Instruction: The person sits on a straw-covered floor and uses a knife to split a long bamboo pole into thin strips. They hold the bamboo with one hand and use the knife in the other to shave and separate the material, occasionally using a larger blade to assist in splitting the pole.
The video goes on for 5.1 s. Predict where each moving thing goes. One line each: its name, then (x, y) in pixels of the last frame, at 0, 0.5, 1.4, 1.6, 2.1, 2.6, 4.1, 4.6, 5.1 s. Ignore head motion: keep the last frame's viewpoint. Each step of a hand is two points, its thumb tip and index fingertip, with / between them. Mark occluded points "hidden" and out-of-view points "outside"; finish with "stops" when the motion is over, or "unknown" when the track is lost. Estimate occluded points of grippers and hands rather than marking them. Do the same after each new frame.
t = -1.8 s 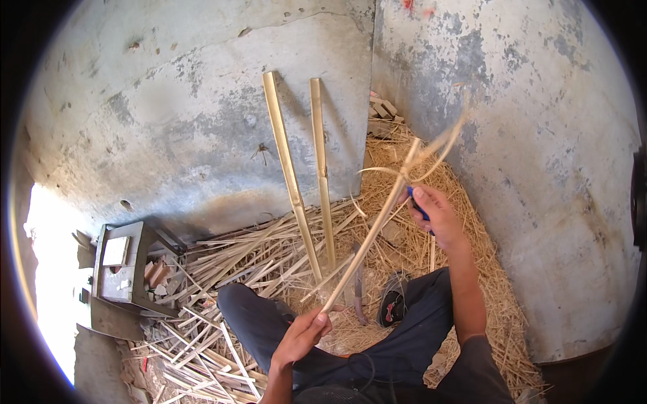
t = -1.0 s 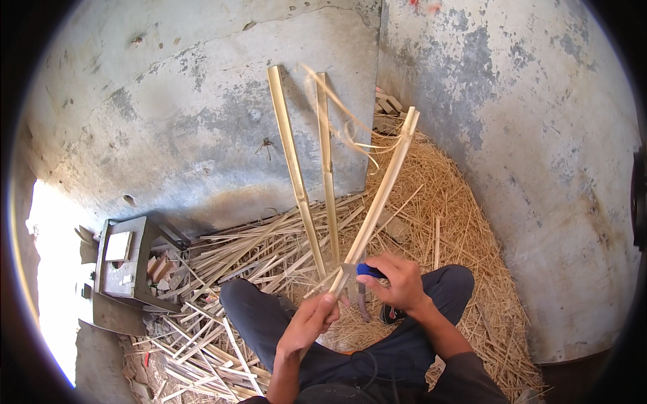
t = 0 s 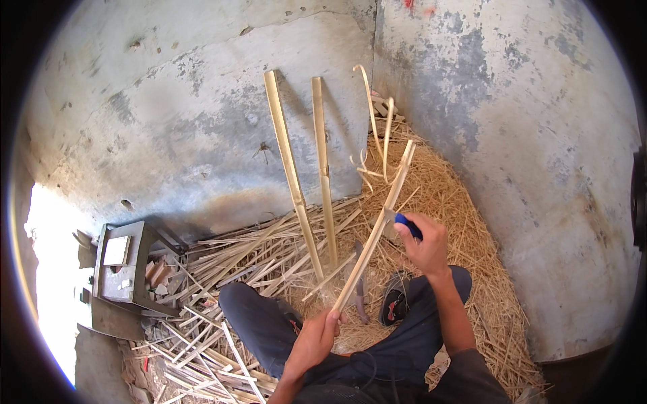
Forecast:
split bamboo strip: (369, 245) (359, 266) (359, 269) (357, 270) (288, 271) (257, 317) (268, 276) (267, 249) (270, 248)
blue utility knife: (403, 221) (405, 218) (405, 212) (407, 211) (392, 231) (353, 310) (361, 322) stops
machete: (359, 285) (359, 285) (359, 285) (359, 285) (359, 285) (359, 285) (410, 250) (364, 261) (358, 283)
left hand: (334, 311)/(342, 319) (325, 323)/(336, 336) (326, 327)/(331, 335) (323, 325)/(330, 331) (280, 290)/(271, 295) (302, 290)/(291, 296) (318, 274)/(316, 275) (328, 268)/(324, 264) (331, 268)/(328, 264)
right hand: (392, 229)/(398, 220) (395, 221)/(400, 215) (398, 212)/(403, 207) (398, 212)/(399, 210) (385, 237)/(392, 231) (355, 315)/(358, 315) (404, 250)/(416, 252) (361, 294)/(361, 298) (353, 309)/(352, 311)

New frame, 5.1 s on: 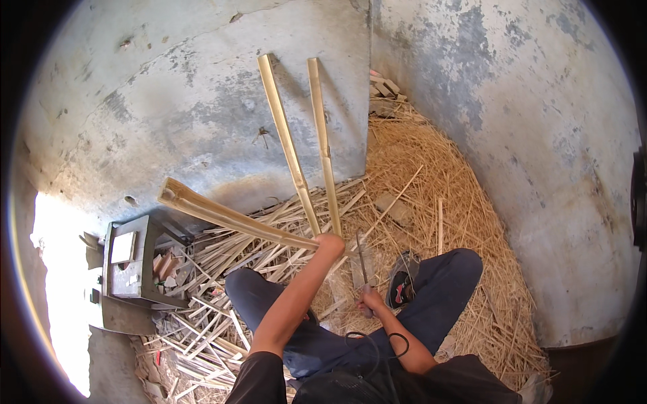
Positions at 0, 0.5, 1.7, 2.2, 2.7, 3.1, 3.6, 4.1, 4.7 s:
split bamboo strip: (273, 234) (277, 239) (284, 246) (292, 267) (273, 283) (265, 247) (269, 236) (288, 245) (292, 245)
machete: (362, 266) (361, 262) (379, 241) (384, 263) (378, 253) (364, 253) (375, 250) (368, 266) (367, 278)
left hand: (335, 252)/(332, 248) (341, 253)/(338, 251) (345, 261)/(344, 253) (351, 264)/(350, 261) (342, 267)/(339, 267) (340, 259)/(339, 254) (340, 254)/(339, 248) (347, 259)/(347, 253) (349, 262)/(351, 259)
right hand: (359, 293)/(359, 294) (362, 283)/(363, 288) (365, 279)/(367, 285) (369, 283)/(366, 291) (366, 278)/(366, 285) (359, 282)/(359, 288) (367, 279)/(368, 288) (362, 286)/(364, 296) (360, 289)/(364, 293)

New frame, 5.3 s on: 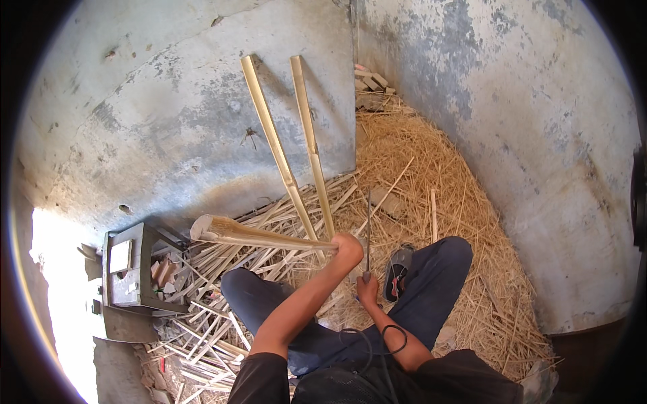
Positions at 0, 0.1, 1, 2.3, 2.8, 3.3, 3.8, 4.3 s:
split bamboo strip: (283, 241) (283, 239) (279, 235) (313, 263) (328, 258) (333, 232) (345, 240) (338, 246)
machete: (368, 242) (366, 267) (372, 252) (318, 229) (394, 143) (348, 178) (351, 157) (429, 129)
left hand: (344, 254)/(345, 250) (344, 253)/(345, 248) (343, 252)/(342, 245) (287, 296)/(288, 305) (295, 315)/(296, 322) (303, 296)/(313, 312) (310, 304)/(316, 324) (295, 317)/(304, 335)
right hand: (357, 278)/(361, 282) (359, 285)/(363, 290) (362, 281)/(363, 288) (368, 256)/(376, 242) (420, 192)/(423, 189) (401, 223)/(406, 219) (403, 205)/(397, 192) (429, 176)/(432, 183)

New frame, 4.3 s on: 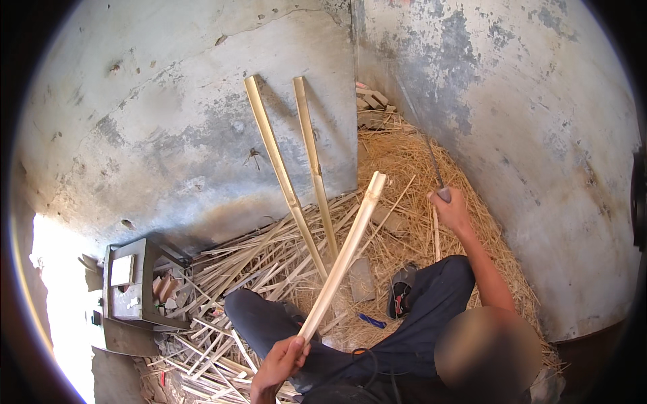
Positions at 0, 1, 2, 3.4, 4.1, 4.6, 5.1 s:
split bamboo strip: (341, 268) (348, 272) (363, 282) (361, 273) (331, 255) (344, 249) (343, 250)
machete: (429, 148) (498, 134) (451, 128) (368, 179) (365, 264) (355, 278) (355, 278)
left hand: (299, 338)/(308, 355) (301, 335)/(308, 350) (324, 337)/(334, 334) (326, 336)/(325, 352) (309, 313)/(315, 332) (311, 316)/(317, 339) (308, 321)/(315, 342)
right hand: (430, 195)/(432, 201) (452, 172)/(451, 170) (419, 194)/(418, 189) (405, 219)/(421, 234) (361, 272)/(361, 275) (361, 323)/(368, 315) (363, 331)/(368, 319)

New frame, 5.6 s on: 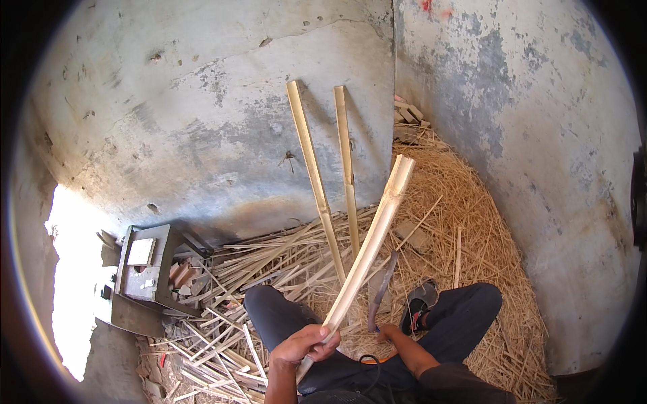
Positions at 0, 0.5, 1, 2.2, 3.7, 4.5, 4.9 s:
split bamboo strip: (364, 259) (345, 264) (377, 274) (380, 282) (377, 283) (369, 294) (369, 286)
blue utility knife: hidden (373, 300) (435, 201) (407, 265) (403, 265) (473, 209) (403, 260)
left hand: (322, 326)/(326, 347) (319, 319)/(327, 336) (340, 330)/(347, 336) (370, 302)/(369, 307) (369, 304)/(372, 298) (354, 317)/(364, 319) (352, 306)/(373, 319)
right hand: (379, 342)/(381, 334) (379, 303)/(383, 294) (426, 209)/(412, 202) (405, 286)/(414, 265) (402, 282)/(412, 260) (475, 212)/(469, 207) (397, 278)/(406, 258)

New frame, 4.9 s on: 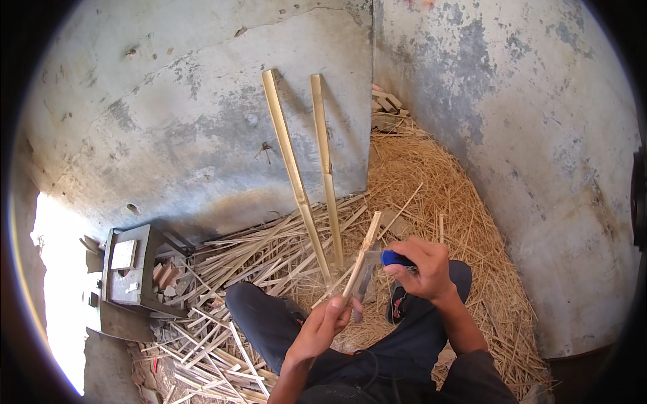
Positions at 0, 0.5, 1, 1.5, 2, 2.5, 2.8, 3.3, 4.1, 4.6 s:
split bamboo strip: (353, 277) (354, 275) (351, 276) (347, 275) (329, 291) (353, 281) (353, 281) (346, 281) (340, 278) (339, 279)
blue utility knife: (392, 259) (383, 254) (381, 252) (376, 250) (428, 206) (379, 263) (381, 261) (379, 249) (377, 236) (405, 225)
left hand: (337, 298)/(360, 310) (336, 300)/(350, 321) (336, 300)/(342, 319) (331, 300)/(339, 319) (316, 308)/(332, 329) (330, 304)/(347, 327) (332, 306)/(346, 327) (326, 308)/(337, 328) (321, 310)/(329, 327) (318, 297)/(339, 322)
right hand: (382, 268)/(390, 246) (376, 264)/(385, 245) (373, 261)/(383, 244) (368, 258)/(378, 242) (425, 210)/(423, 205) (373, 274)/(381, 255) (373, 271)/(383, 253) (370, 257)/(380, 243) (382, 228)/(390, 218) (379, 233)/(375, 216)

